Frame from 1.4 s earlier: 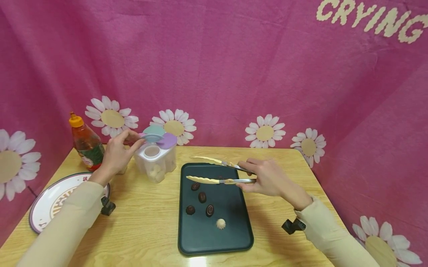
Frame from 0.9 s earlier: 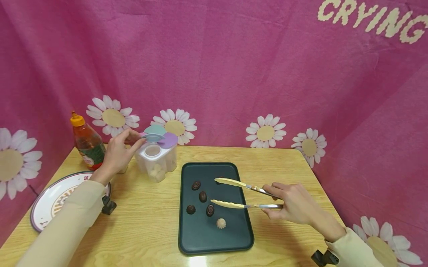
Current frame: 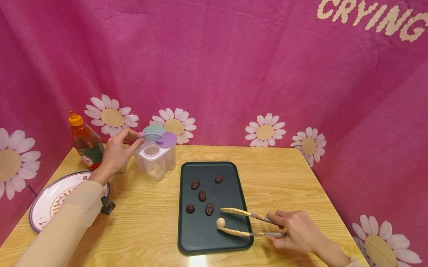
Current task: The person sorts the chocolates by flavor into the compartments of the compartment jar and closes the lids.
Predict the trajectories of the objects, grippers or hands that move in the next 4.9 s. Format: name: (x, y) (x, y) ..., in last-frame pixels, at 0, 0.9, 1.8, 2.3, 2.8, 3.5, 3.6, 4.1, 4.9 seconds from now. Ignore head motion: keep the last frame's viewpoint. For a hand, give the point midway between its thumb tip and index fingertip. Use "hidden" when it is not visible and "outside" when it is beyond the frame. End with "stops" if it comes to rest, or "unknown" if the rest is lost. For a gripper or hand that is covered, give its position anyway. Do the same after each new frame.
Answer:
metal tongs with yellow tips: (254, 225) (252, 219) (227, 180) (205, 163) (182, 154) (190, 156) (195, 157) (210, 164) (248, 166)
round white chocolate: (221, 222) (217, 212) (193, 171) (171, 153) (152, 147) hidden hidden hidden hidden
right hand: (268, 226) (265, 221) (240, 182) (218, 165) (198, 156) (206, 160) (210, 161) (223, 166) (259, 171)

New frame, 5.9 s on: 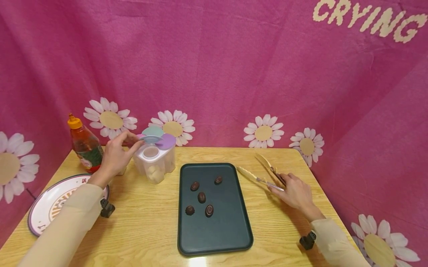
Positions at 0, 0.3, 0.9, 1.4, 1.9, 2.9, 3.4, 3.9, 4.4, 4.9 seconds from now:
left hand: (146, 141) (146, 140) (147, 141) (146, 141) (146, 141) (146, 144) (148, 152) (148, 155) stops
right hand: (274, 179) (274, 186) (272, 184) (239, 170) (195, 156) (162, 144) (162, 153) (160, 156) stops

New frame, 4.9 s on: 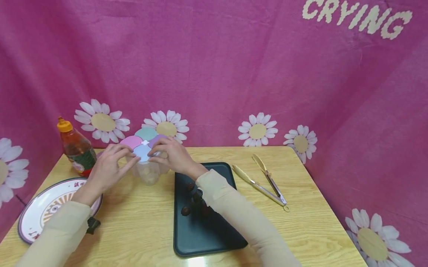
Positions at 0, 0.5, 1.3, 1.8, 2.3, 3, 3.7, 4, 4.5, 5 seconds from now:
left hand: (144, 158) (153, 155) (142, 159) (131, 157) (127, 152) (135, 161) (143, 163) (142, 160) (138, 154) (139, 148)
right hand: (155, 157) (162, 147) (164, 152) (159, 158) (154, 165) (152, 164) (151, 162) (151, 159) (154, 157) (157, 148)

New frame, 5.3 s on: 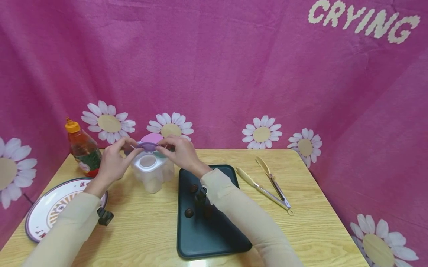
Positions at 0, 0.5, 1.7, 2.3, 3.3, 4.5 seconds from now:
metal tongs with yellow tips: (265, 183) (265, 183) (264, 181) (265, 182) (267, 179) (247, 189)
right hand: (162, 147) (180, 154) (265, 179) (271, 186) (274, 182) (255, 190)

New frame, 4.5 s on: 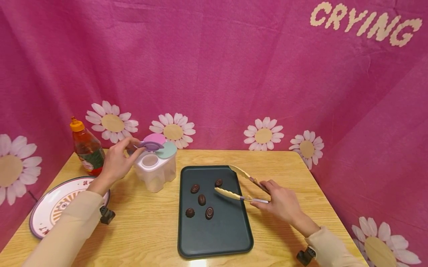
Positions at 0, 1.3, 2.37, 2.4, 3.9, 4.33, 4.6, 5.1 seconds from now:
metal tongs with yellow tips: (248, 190) (239, 189) (192, 169) (190, 169) (209, 176) (232, 188) (239, 197) (241, 214)
oval dark chocolate: (219, 183) (217, 180) (158, 160) (157, 160) (154, 179) stops
right hand: (256, 191) (246, 192) (202, 173) (201, 173) (217, 179) (238, 189) (246, 198) (247, 214)

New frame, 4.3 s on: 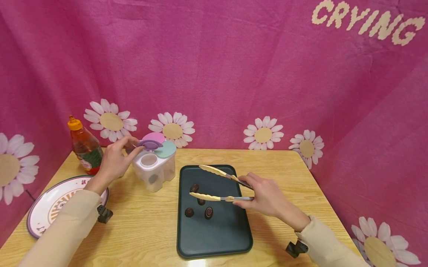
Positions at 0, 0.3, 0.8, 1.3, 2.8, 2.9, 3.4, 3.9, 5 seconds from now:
metal tongs with yellow tips: (231, 188) (239, 197) (241, 214) (241, 219) (220, 185) (216, 182) (195, 168) (184, 162) (211, 175)
oval dark chocolate with swirl: (209, 213) (209, 213) (209, 213) (209, 213) (186, 177) (181, 174) (160, 160) (151, 156) hidden
right hand: (238, 189) (246, 197) (247, 214) (248, 219) (228, 186) (224, 183) (205, 170) (195, 165) (219, 177)

